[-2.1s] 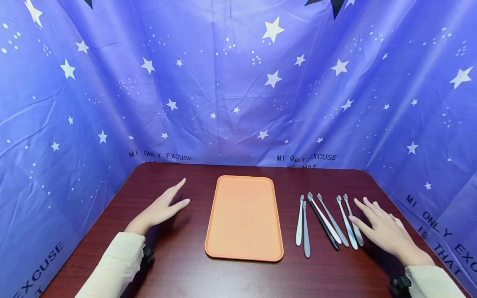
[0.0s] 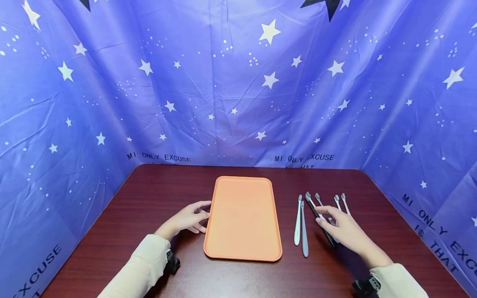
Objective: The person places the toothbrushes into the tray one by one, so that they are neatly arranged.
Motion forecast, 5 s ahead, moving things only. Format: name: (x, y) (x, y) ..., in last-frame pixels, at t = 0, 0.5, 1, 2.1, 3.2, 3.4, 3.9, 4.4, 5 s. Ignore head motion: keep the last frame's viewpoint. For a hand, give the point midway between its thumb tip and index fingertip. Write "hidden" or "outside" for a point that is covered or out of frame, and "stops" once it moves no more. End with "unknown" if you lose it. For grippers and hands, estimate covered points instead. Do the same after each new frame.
pale mint toothbrush: (298, 221) (298, 221) (298, 221) (288, 218) (278, 206) (271, 205) (252, 207) (238, 209) (226, 210)
right hand: (320, 215) (308, 224) (301, 229) (296, 227) (283, 218) (275, 217) (256, 219) (241, 220) (228, 222)

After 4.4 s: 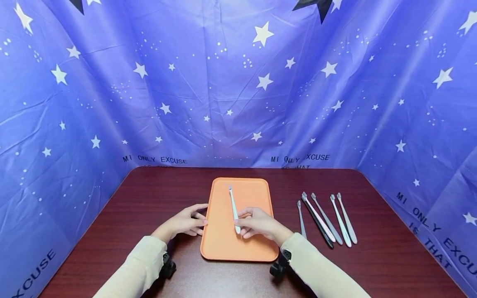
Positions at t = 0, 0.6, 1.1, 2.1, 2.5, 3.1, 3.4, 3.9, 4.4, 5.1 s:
pale mint toothbrush: (235, 210) (222, 212) (215, 214) stops
right hand: (238, 221) (224, 223) (216, 224) (214, 221) (214, 221) (216, 220) (222, 221) (238, 220) (259, 220) (290, 226)

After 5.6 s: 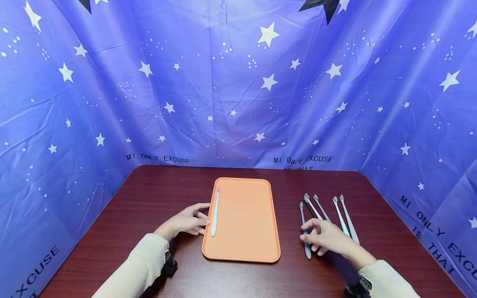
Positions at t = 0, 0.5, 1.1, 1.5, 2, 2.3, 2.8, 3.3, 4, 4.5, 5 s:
gray toothbrush: (305, 230) (305, 230) (303, 230) (304, 231) (301, 225) (296, 222) (283, 217) (264, 213) (241, 215) (232, 214) (226, 213)
right hand: (304, 235) (309, 239) (308, 240) (308, 241) (306, 235) (300, 230) (287, 226) (268, 222) (243, 223) (234, 222) (228, 221)

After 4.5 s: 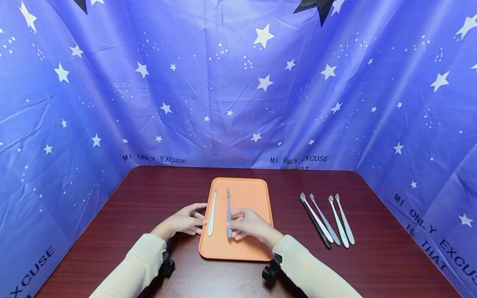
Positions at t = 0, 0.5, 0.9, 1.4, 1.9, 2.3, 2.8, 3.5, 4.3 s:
gray toothbrush: (229, 214) (223, 213) stops
right hand: (231, 222) (224, 221) (222, 220) (220, 221) (219, 221) (219, 221) (220, 220) (220, 220) (235, 221)

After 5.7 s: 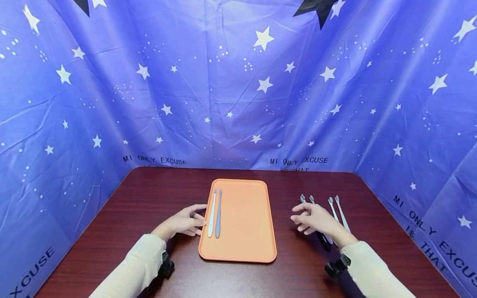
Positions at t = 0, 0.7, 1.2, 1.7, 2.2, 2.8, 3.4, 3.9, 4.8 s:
black toothbrush: (320, 235) (320, 235) (315, 225) (313, 225) (312, 225) (311, 225) (310, 225) (304, 221) (280, 215)
right hand: (295, 216) (320, 229) (326, 232) (322, 234) (319, 235) (318, 235) (316, 234) (311, 229) (285, 223)

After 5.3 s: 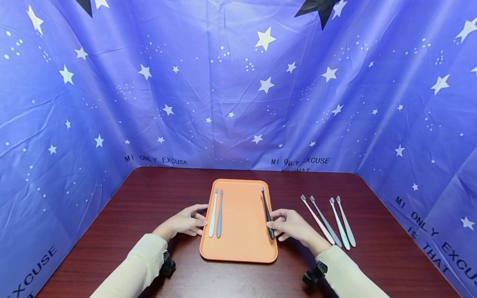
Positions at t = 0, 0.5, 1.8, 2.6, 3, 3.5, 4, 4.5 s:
black toothbrush: (268, 213) (253, 212) (229, 214) stops
right hand: (271, 222) (256, 220) (231, 221) (227, 222) (227, 222) (227, 221) (228, 221) (233, 220)

